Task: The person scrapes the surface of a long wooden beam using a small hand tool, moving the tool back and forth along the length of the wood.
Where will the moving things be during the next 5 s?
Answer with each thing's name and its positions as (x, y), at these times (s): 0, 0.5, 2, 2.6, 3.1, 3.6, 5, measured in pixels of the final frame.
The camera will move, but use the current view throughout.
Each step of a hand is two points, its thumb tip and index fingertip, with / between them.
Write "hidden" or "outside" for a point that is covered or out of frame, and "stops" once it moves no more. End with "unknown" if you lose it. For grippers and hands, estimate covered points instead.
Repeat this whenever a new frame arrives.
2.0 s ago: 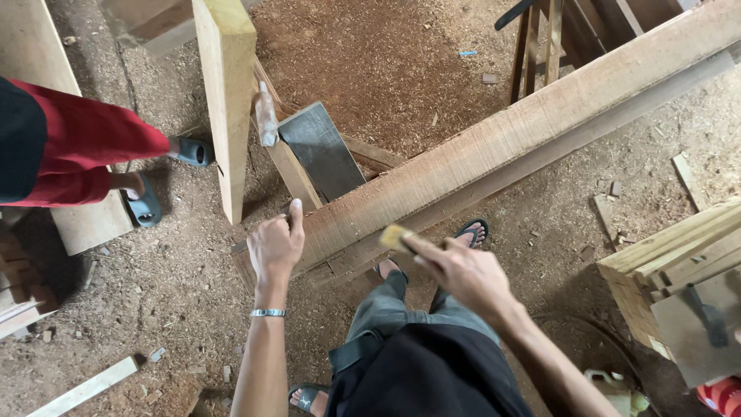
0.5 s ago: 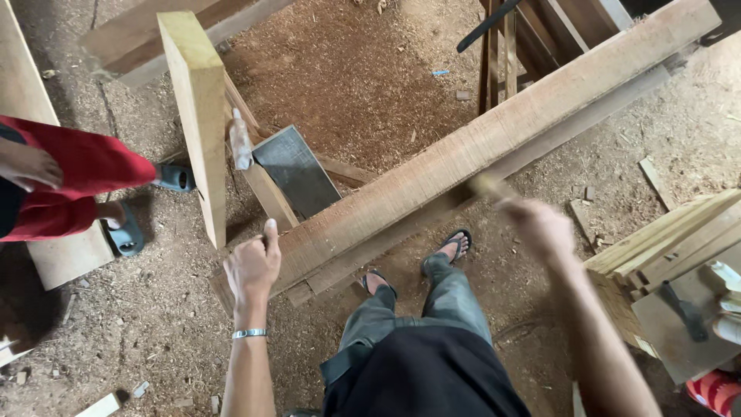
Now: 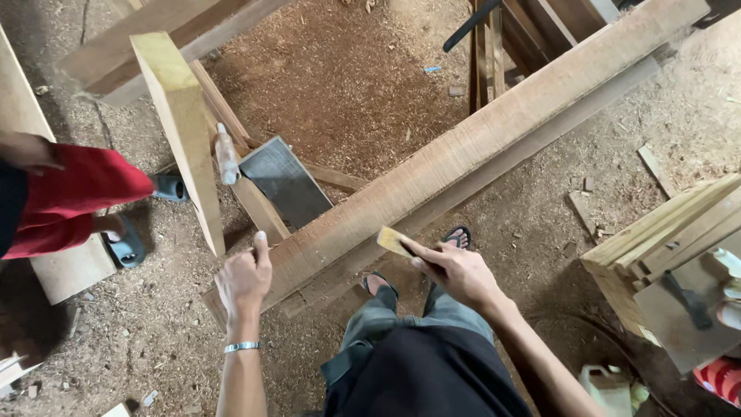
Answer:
putty knife scraper with dark handle: (412, 251) (435, 235) (427, 233) (460, 201) (473, 201) (492, 192) (453, 236)
right hand: (423, 265)/(415, 243) (438, 252)/(426, 224) (453, 240)/(440, 222) (465, 217)/(459, 204) (471, 215)/(464, 197) (487, 208)/(483, 193) (447, 221)/(443, 241)

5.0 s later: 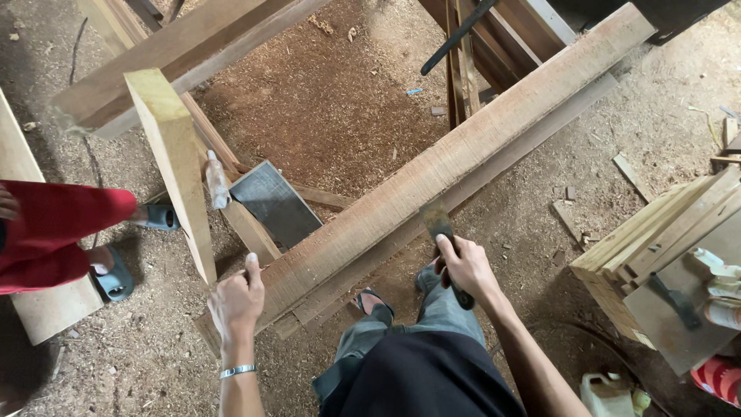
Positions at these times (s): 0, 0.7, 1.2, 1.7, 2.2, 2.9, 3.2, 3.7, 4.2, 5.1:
putty knife scraper with dark handle: (447, 251) (468, 235) (451, 250) (458, 254) (436, 234) (437, 235) (437, 240) (449, 237) (471, 218) (470, 220)
left hand: (252, 260)/(248, 301) (251, 260)/(247, 299) (250, 261)/(245, 301) (251, 261)/(248, 301) (251, 260)/(249, 298) (305, 252)/(290, 243) (409, 239)/(369, 196) (405, 241)/(369, 201) stops
right hand: (440, 237)/(437, 257) (463, 216)/(452, 233) (447, 236)/(434, 245) (449, 234)/(456, 218) (426, 247)/(431, 216) (433, 247)/(424, 220) (434, 251)/(424, 227) (451, 246)/(438, 221) (471, 224)/(457, 204) (466, 233)/(455, 210)

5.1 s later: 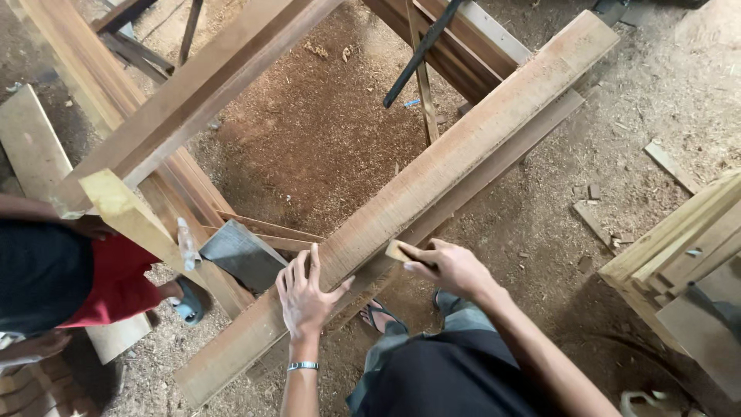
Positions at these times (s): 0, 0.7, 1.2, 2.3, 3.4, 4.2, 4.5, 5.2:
putty knife scraper with dark handle: (415, 256) (415, 249) (423, 240) (463, 210) (472, 215) (498, 184) (532, 161) (488, 217)
right hand: (409, 270)/(400, 246) (411, 256)/(406, 233) (423, 250)/(421, 233) (463, 223)/(449, 201) (475, 223)/(463, 208) (492, 195)/(486, 178) (518, 172)/(506, 161) (481, 203)/(479, 212)

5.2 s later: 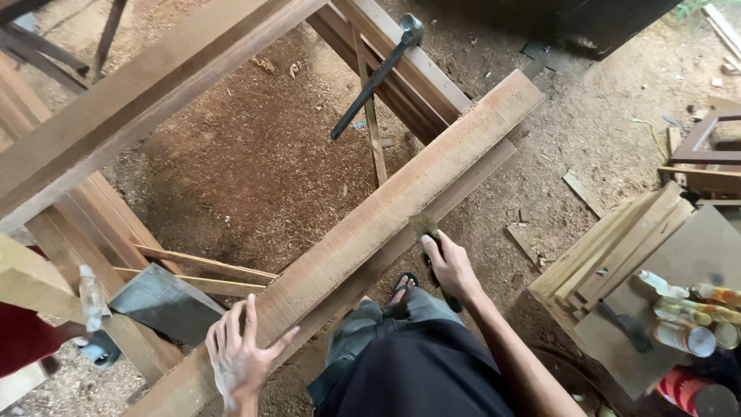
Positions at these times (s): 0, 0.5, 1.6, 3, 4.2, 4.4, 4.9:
putty knife scraper with dark handle: (435, 253) (467, 201) (474, 189) (469, 253) (409, 240) (423, 223) (465, 191)
long pale wooden beam: (347, 246) (347, 246) (347, 246) (370, 237) (346, 254) stops
left hand: (296, 330)/(248, 296) (295, 330)/(249, 295) (293, 331)/(251, 301) (311, 330)/(276, 278) (319, 321)/(286, 271) stops
right hand: (428, 238)/(427, 246) (459, 202)/(455, 204) (475, 187)/(468, 198) (478, 260)/(454, 264) (417, 244)/(434, 251) (428, 236)/(442, 248) (470, 209)/(483, 224)

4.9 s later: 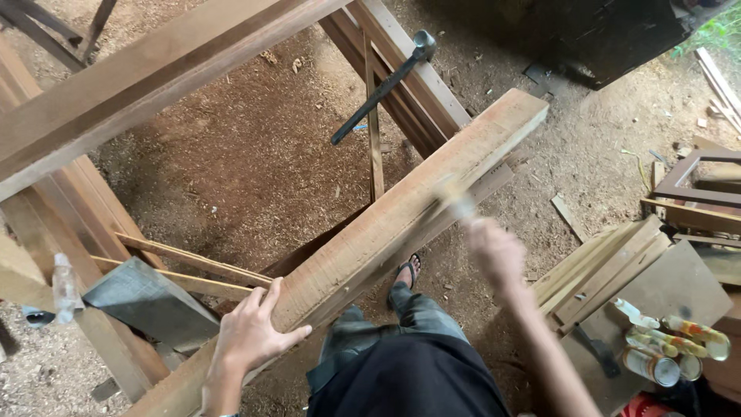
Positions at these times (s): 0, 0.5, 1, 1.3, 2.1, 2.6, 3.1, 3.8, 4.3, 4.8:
putty knife scraper with dark handle: (464, 208) (455, 203) (430, 238) (473, 206) (451, 217) (429, 235) (471, 206) (542, 145) (447, 204) (495, 174)
long pale wooden beam: (344, 261) (345, 258) (344, 260) (344, 254) (342, 257) (346, 254) (345, 249) (336, 246) (340, 248) (350, 236)
left hand: (308, 332)/(275, 275) (307, 335)/(275, 279) (306, 335)/(276, 278) (304, 335)/(273, 279) (303, 338)/(273, 282) (300, 337)/(272, 280) (292, 344)/(264, 284) (269, 336)/(245, 288) (273, 331)/(246, 283) (276, 331)/(251, 283)
right hand: (467, 227)/(479, 242) (464, 214)/(473, 243) (440, 237)/(453, 246) (468, 217)/(454, 196) (464, 229)/(468, 242) (447, 239)/(461, 245) (483, 224)/(477, 231) (566, 167)/(570, 191) (469, 218)/(477, 221) (504, 185)/(492, 191)

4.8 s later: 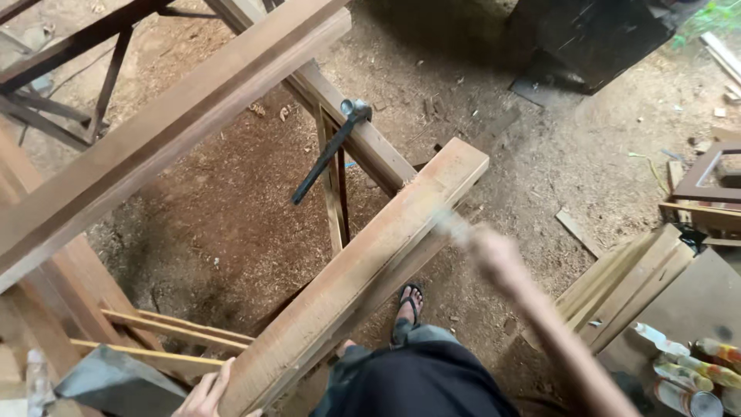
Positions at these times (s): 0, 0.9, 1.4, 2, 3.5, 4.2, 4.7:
putty knife scraper with dark handle: (460, 231) (527, 194) (478, 215) (505, 186) (432, 273) (426, 248) (390, 276)
long pale wooden beam: (325, 301) (322, 306) (321, 315) (315, 311) (329, 319) (322, 313) (318, 310)
left hand: (254, 410)/(227, 362) (238, 401)/(230, 362) (242, 415)/(228, 363) outside/(226, 368) outside/(237, 362) (247, 416)/(232, 358) (244, 411)/(232, 356)
right hand: (468, 243)/(460, 247) (532, 217)/(539, 227) (518, 219)/(518, 218) (495, 225)/(494, 234) (457, 261)/(443, 252) (473, 255)/(489, 255) (469, 244)/(469, 237)

